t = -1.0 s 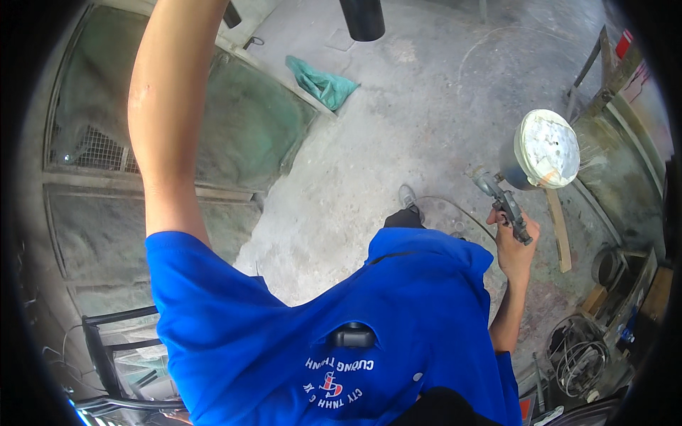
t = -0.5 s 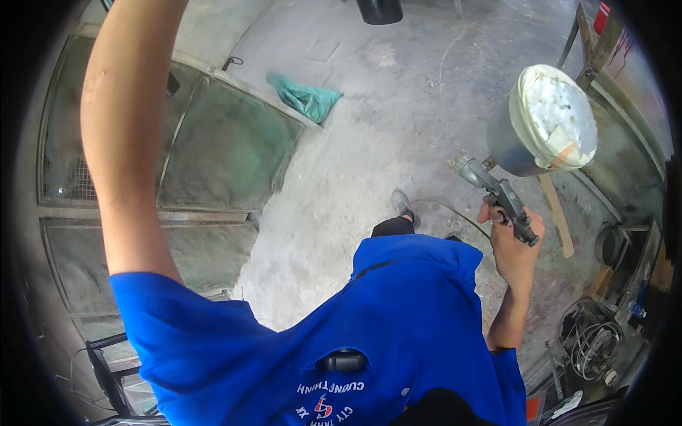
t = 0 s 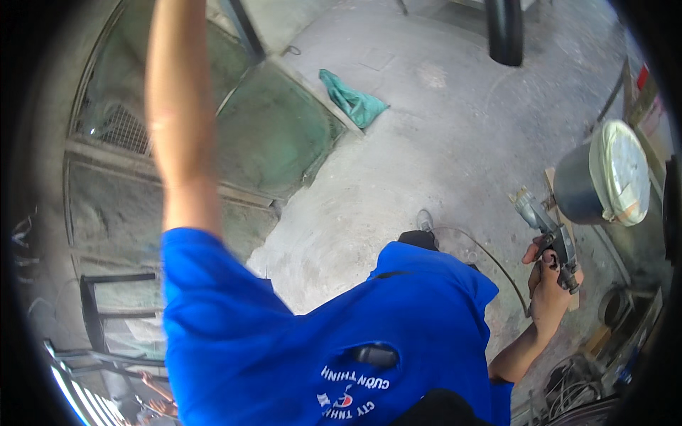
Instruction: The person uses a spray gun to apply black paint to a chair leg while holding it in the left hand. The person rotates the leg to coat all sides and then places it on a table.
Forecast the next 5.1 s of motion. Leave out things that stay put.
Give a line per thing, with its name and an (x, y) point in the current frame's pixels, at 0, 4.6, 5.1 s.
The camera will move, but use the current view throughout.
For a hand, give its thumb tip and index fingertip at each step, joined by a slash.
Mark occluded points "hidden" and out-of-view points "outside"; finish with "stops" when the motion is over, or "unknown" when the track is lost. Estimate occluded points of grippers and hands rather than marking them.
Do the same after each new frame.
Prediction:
spray gun with paint cup and hose: (570, 200) (397, 76) (402, 42)
black wooden chair: (504, 27) hidden (256, 90)
right hand: (543, 243)/(535, 241) (407, 121)/(405, 127) (405, 80)/(409, 92)

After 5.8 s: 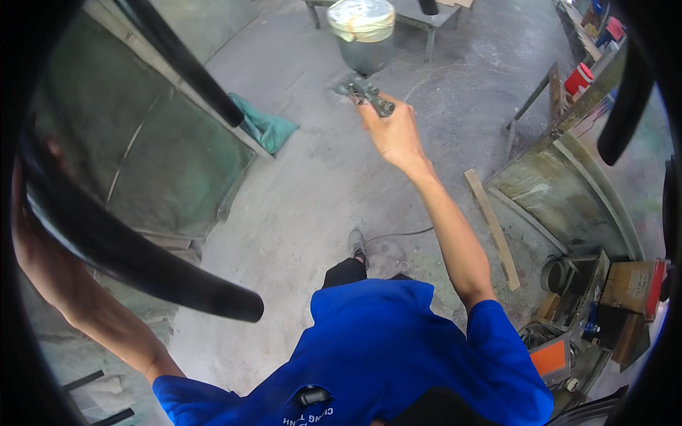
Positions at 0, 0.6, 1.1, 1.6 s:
spray gun with paint cup and hose: (362, 68) (443, 23) (465, 115) (537, 125)
black wooden chair: (117, 250) (90, 230) (169, 48) (162, 80)
right hand: (362, 101)/(367, 107) (425, 42)/(429, 60) (453, 137)/(451, 154) (520, 147)/(509, 159)

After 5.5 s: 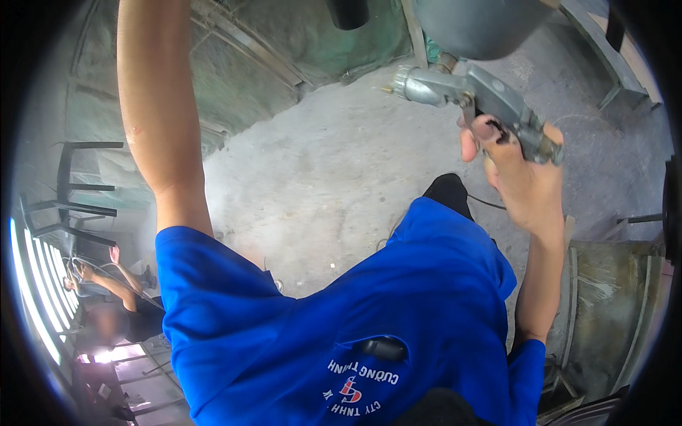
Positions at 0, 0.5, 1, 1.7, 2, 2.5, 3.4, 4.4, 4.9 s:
spray gun with paint cup and hose: (474, 64) (540, 64) (596, 131) (666, 173) hidden hidden hidden hidden hidden
right hand: (480, 125)/(469, 131) (533, 99)/(517, 104) (582, 185)/(562, 194) (668, 215)/(633, 189) unknown

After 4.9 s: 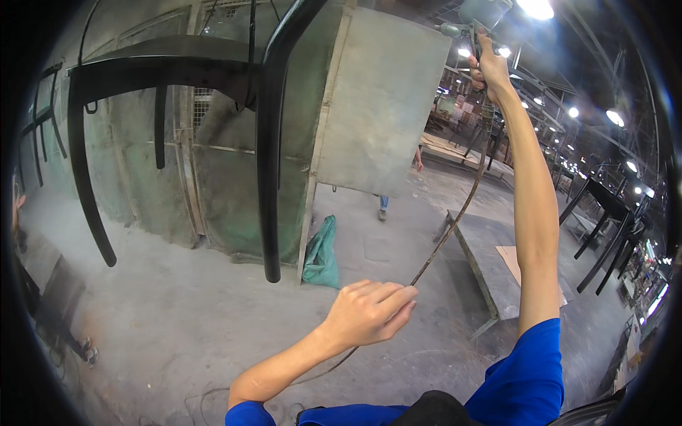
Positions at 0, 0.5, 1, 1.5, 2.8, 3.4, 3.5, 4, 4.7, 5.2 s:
spray gun with paint cup and hose: (477, 23) (472, 111) (464, 276) (455, 286) (353, 273) (379, 276) (393, 281) (479, 293) (495, 287) (535, 299)
left hand: (408, 303)/(413, 294) (386, 281)/(388, 265) (413, 305)/(409, 275) (408, 311)/(403, 286) (353, 318)/(364, 313) (337, 276)/(353, 275) (357, 281)/(371, 280) (452, 287)/(462, 288) (468, 282)/(479, 281) (486, 277)/(502, 284)
right hand: (480, 32)/(469, 54) (487, 134)/(455, 142) (498, 339)/(438, 304) (484, 341)/(422, 311) (338, 308)/(342, 299) (372, 311)/(368, 308) (389, 313)/(385, 311) (470, 313)/(468, 311) (490, 302)/(487, 301) (537, 310)/(517, 314)

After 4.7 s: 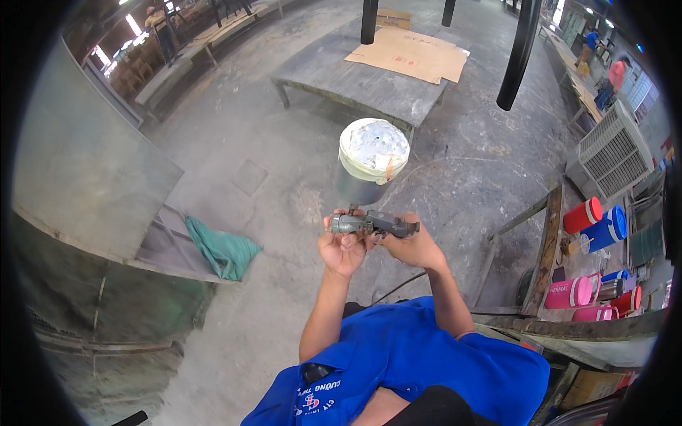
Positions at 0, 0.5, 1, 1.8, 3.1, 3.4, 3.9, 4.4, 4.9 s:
spray gun with paint cup and hose: (365, 194) (454, 179) (519, 221) (530, 270) (512, 233) (495, 217) (481, 231) (483, 291) (476, 342)
black wooden chair: (520, 48) (520, 48) (520, 48) (517, 2) (330, 25) (330, 25) (334, 43) (365, 175) (522, 268)
left hand: (321, 221)/(333, 209) (331, 225)/(369, 202) (315, 253)/(317, 262) (501, 98)/(489, 78) (351, 93)/(349, 86) (304, 26)/(311, 22) outside/(365, 10) (392, 31)/(411, 37) (589, 141)/(585, 114)
right hand: (376, 238)/(370, 235) (474, 219)/(437, 216) (505, 247)/(496, 259) (507, 290)/(507, 286) (488, 243)/(480, 243) (475, 232)/(468, 235) (460, 245)/(455, 250) (457, 314)/(453, 315) (450, 362)/(449, 361)

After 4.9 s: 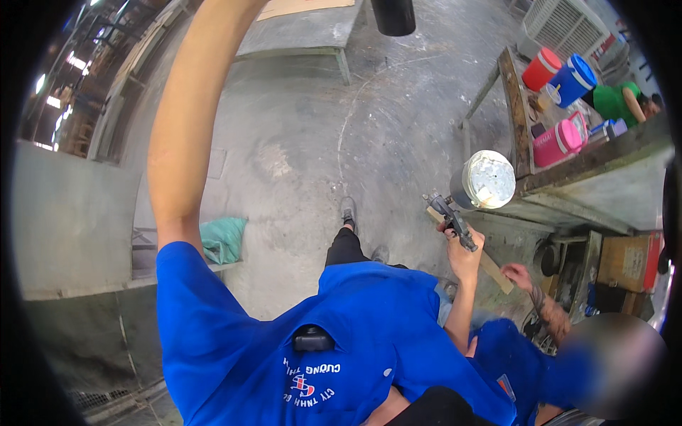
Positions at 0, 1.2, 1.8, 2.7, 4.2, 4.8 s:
spray gun with paint cup and hose: (467, 199) (414, 174) (363, 158) (373, 177) (359, 158) (367, 162)
black wooden chair: (392, 15) outside (154, 11) (259, 3) (232, 62) (181, 75)
left hand: outside outside (189, 13)/(178, 17) outside outside outside
right hand: (448, 230)/(447, 230) (388, 209)/(384, 208) (334, 191)/(335, 191) (344, 200)/(352, 195) (344, 192)/(351, 186) (360, 195)/(362, 190)

